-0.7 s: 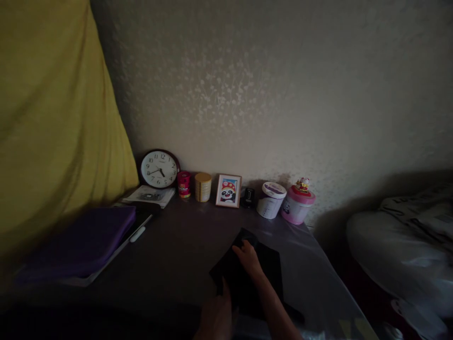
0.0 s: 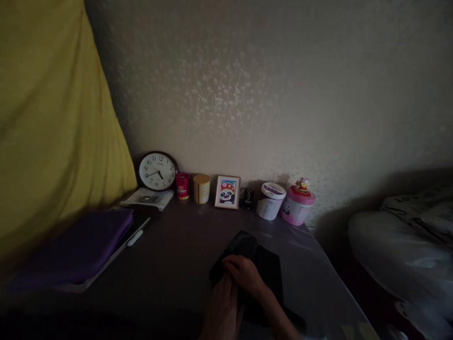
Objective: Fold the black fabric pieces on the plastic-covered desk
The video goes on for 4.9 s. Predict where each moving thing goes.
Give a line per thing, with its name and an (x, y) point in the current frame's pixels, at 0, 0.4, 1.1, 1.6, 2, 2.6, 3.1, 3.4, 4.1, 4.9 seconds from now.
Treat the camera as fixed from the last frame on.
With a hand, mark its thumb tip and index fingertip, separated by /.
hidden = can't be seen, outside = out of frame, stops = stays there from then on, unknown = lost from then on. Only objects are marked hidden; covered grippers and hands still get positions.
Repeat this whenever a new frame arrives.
left hand: (236, 303)/(237, 275) (229, 311)/(236, 280) (223, 311)/(235, 280) (223, 323)/(235, 280) (226, 323)/(234, 280) (224, 320)/(229, 281) (230, 322)/(229, 290) (227, 317)/(228, 289) (234, 306)/(236, 277) (237, 308)/(236, 277)
right hand: (228, 262)/(222, 262) (232, 260)/(227, 263) (234, 251)/(231, 255) (283, 264)/(279, 264) (277, 266)/(274, 268) (255, 244)/(253, 246) (237, 242)/(239, 238) (236, 243)/(236, 240) (231, 271)/(223, 270) (243, 242)/(239, 240)

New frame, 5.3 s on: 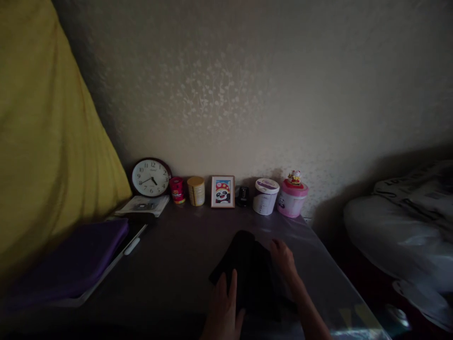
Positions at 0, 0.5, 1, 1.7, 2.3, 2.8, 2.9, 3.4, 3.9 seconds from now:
black folding umbrella fabric: (247, 272) (248, 271) (248, 269) (246, 269) (241, 270) (239, 270) (239, 269) (240, 266) (238, 269)
left hand: (235, 311)/(234, 273) (227, 309)/(228, 267) (227, 308)/(227, 267) (225, 314)/(229, 271) (226, 316)/(229, 278) (223, 309)/(220, 280) (225, 305)/(222, 278) (225, 306)/(232, 274) (221, 314)/(225, 271)
right hand: (272, 242)/(269, 240) (274, 256)/(270, 260) (270, 259)/(267, 262) (267, 247)/(264, 251) (238, 236)/(238, 235) (233, 241)/(232, 241) (233, 243)/(231, 242) (232, 268)/(224, 266) (238, 238)/(233, 235)

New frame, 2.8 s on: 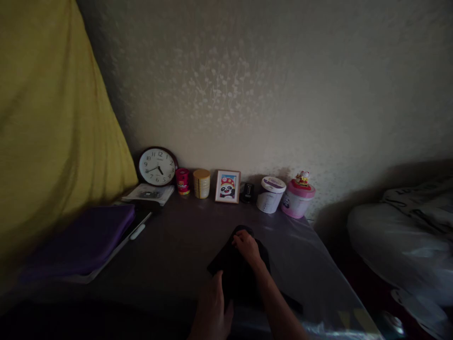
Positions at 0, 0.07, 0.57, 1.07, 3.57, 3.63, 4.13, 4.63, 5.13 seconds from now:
black folding umbrella fabric: (241, 264) (241, 264) (243, 261) (240, 264) (256, 270) stops
left hand: (224, 300)/(222, 273) (226, 296)/(224, 271) (226, 297)/(233, 268) (221, 304)/(228, 264) (236, 303)/(229, 263) stops
right hand: (237, 237)/(235, 236) (236, 238)/(234, 237) (235, 262)/(228, 259) (243, 234)/(237, 231) (275, 256)/(272, 260) (274, 256)/(271, 258) (251, 234)/(249, 232) (236, 240)/(235, 236) (235, 242)/(231, 244)

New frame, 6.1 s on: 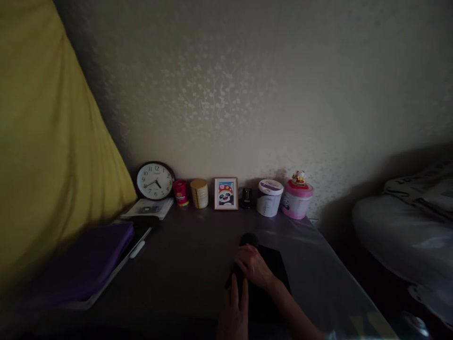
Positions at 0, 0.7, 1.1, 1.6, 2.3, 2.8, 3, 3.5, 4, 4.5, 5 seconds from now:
left hand: (233, 306)/(245, 280) (229, 317)/(242, 280) (230, 315)/(243, 280) (230, 313)/(241, 279) (233, 311)/(239, 287) (245, 304)/(249, 279) (241, 308)/(244, 277) (232, 315)/(242, 278) (228, 320)/(238, 274) (229, 300)/(228, 260) (226, 300)/(217, 263)
right hand: (239, 254)/(236, 258) (283, 262)/(279, 264) (280, 265)/(279, 262) (267, 251)/(266, 257) (240, 247)/(241, 244) (235, 252)/(233, 259) (236, 259)/(231, 262) (246, 236)/(241, 235) (260, 249)/(255, 243) (284, 257)/(280, 252) unknown

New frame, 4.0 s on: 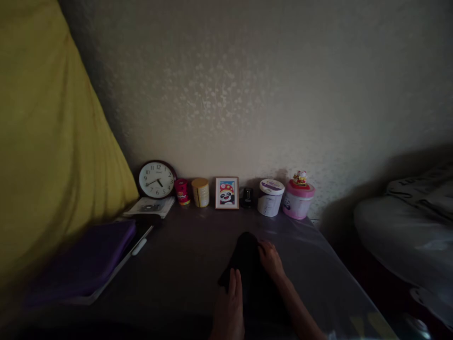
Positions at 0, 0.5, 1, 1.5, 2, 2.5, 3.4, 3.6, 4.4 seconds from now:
left hand: (228, 317)/(238, 272) (229, 298)/(228, 258) (226, 297)/(217, 261) (227, 309)/(226, 269) (226, 312)/(226, 274) (226, 313)/(225, 276) (235, 308)/(237, 287) (230, 312)/(236, 277) (226, 312)/(234, 278)
right hand: (261, 248)/(255, 242) (284, 256)/(280, 252) unknown

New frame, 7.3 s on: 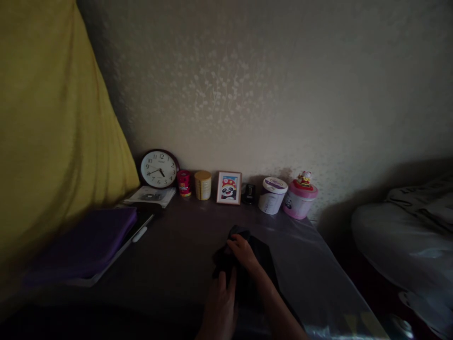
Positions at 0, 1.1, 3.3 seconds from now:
left hand: (226, 303)/(234, 269) (226, 304)/(225, 269) (229, 295)/(225, 266)
right hand: (228, 240)/(227, 237) (231, 250)/(226, 250) (283, 266)/(277, 265)

